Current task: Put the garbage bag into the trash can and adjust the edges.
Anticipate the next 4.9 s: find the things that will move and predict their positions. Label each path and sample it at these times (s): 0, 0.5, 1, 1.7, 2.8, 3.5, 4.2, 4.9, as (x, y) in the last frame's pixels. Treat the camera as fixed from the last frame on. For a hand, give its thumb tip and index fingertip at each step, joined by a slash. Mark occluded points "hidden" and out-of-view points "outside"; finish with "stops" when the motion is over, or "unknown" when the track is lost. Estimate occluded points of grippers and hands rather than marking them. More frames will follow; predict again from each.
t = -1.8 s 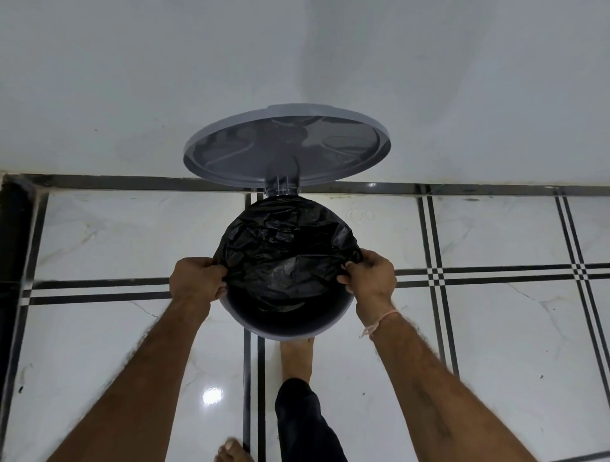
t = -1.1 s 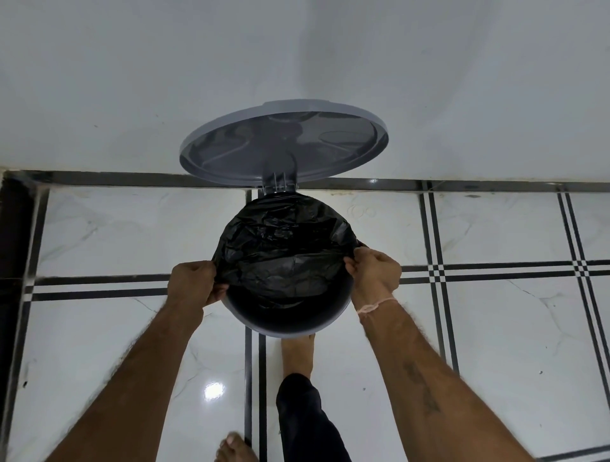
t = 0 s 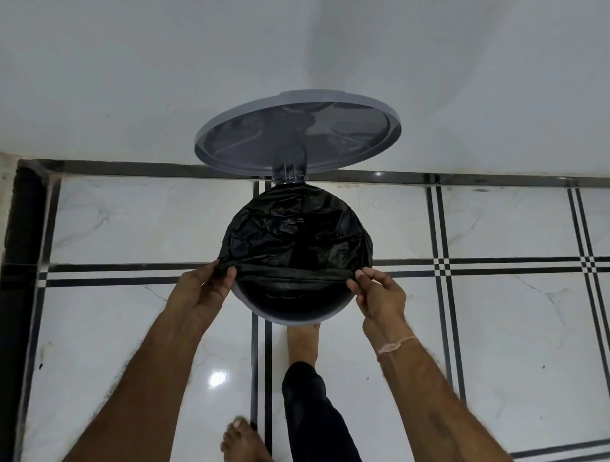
black garbage bag: (295, 238) (295, 248) (295, 252) (295, 254) (296, 252) (302, 251) (286, 266) (288, 256)
left hand: (220, 269)/(224, 262) (230, 282)/(229, 278) (235, 290)/(237, 291) (249, 295)/(252, 299) (222, 248)/(220, 254) (227, 216)/(232, 241) (225, 217)/(227, 246) (223, 218)/(232, 234)
right hand: (356, 277)/(362, 272) (364, 294)/(359, 290) (359, 294)/(347, 297) (358, 295)/(340, 305) (371, 243)/(373, 260) (381, 212)/(381, 220) (287, 224)/(279, 239) (309, 226)/(316, 216)

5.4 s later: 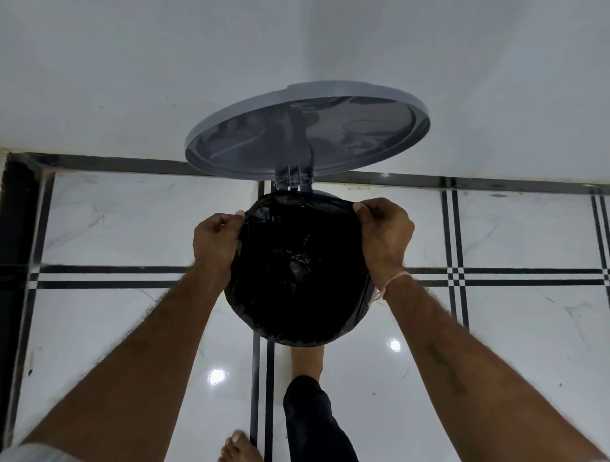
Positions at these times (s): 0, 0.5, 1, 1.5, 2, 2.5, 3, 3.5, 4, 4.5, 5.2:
left hand: (244, 211)/(246, 227) (259, 199)/(259, 212) (252, 211)/(260, 217) (238, 235)/(244, 226) (225, 264)/(227, 274) (239, 307)/(255, 305) (245, 316)/(262, 313) (267, 321)/(274, 318) (247, 314)/(267, 315) (238, 306)/(256, 305) (240, 309)/(256, 302)
right hand: (359, 203)/(358, 209) (337, 215)/(342, 199) (358, 227)/(358, 228) (376, 245)/(380, 250) (389, 273)/(383, 266) (377, 283)/(372, 291) (364, 301)/(352, 299) (357, 313)/(340, 311) (350, 318)/(334, 312) (376, 308)/(343, 307) (288, 239)/(275, 260)

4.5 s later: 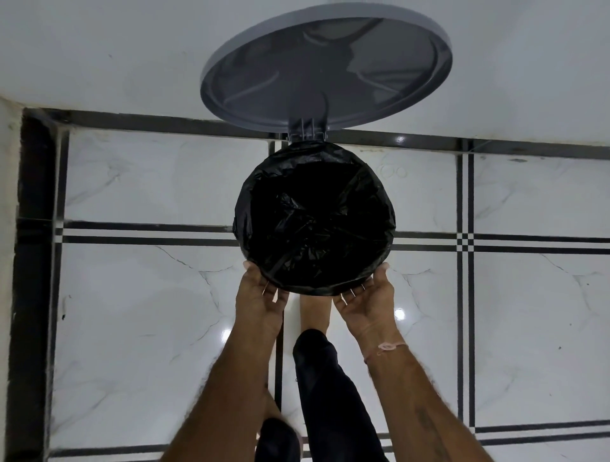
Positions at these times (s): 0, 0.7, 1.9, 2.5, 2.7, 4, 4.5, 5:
left hand: (251, 256)/(267, 258) (253, 260)/(268, 255) (255, 258)/(270, 258) (255, 261)/(270, 262) (247, 266)/(270, 261) (256, 258)/(268, 259) (243, 247)/(258, 249) (240, 225)/(246, 232)
right hand: (383, 262)/(351, 262) (298, 197)/(286, 219) (365, 268)/(360, 271) (377, 264)/(363, 264) (369, 265)/(355, 265) (374, 262)/(355, 262) (383, 244)/(365, 247) (385, 223)/(378, 235)

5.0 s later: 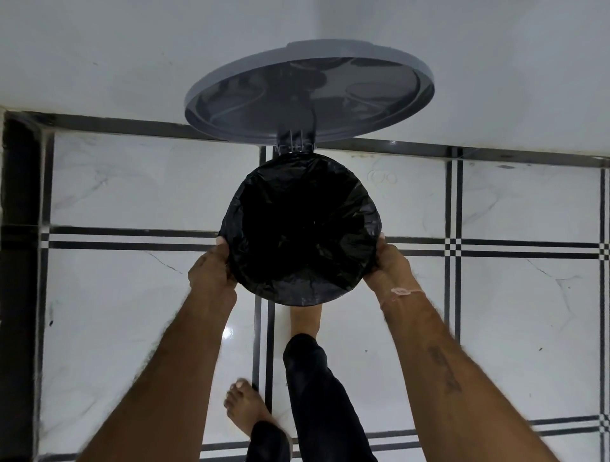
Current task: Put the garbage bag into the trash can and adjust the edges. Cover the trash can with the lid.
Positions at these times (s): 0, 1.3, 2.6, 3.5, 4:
gray round trash can lid: (309, 92) (309, 92) (309, 92) (307, 217) (308, 234)
left hand: (229, 238)/(235, 244) (251, 171)/(255, 182) (204, 146)/(220, 146) (264, 256)/(228, 211) (283, 288)/(236, 250)
right hand: (373, 234)/(367, 245) (345, 169)/(341, 187) (405, 163)/(403, 146) (376, 229)/(385, 200) (347, 262)/(373, 229)

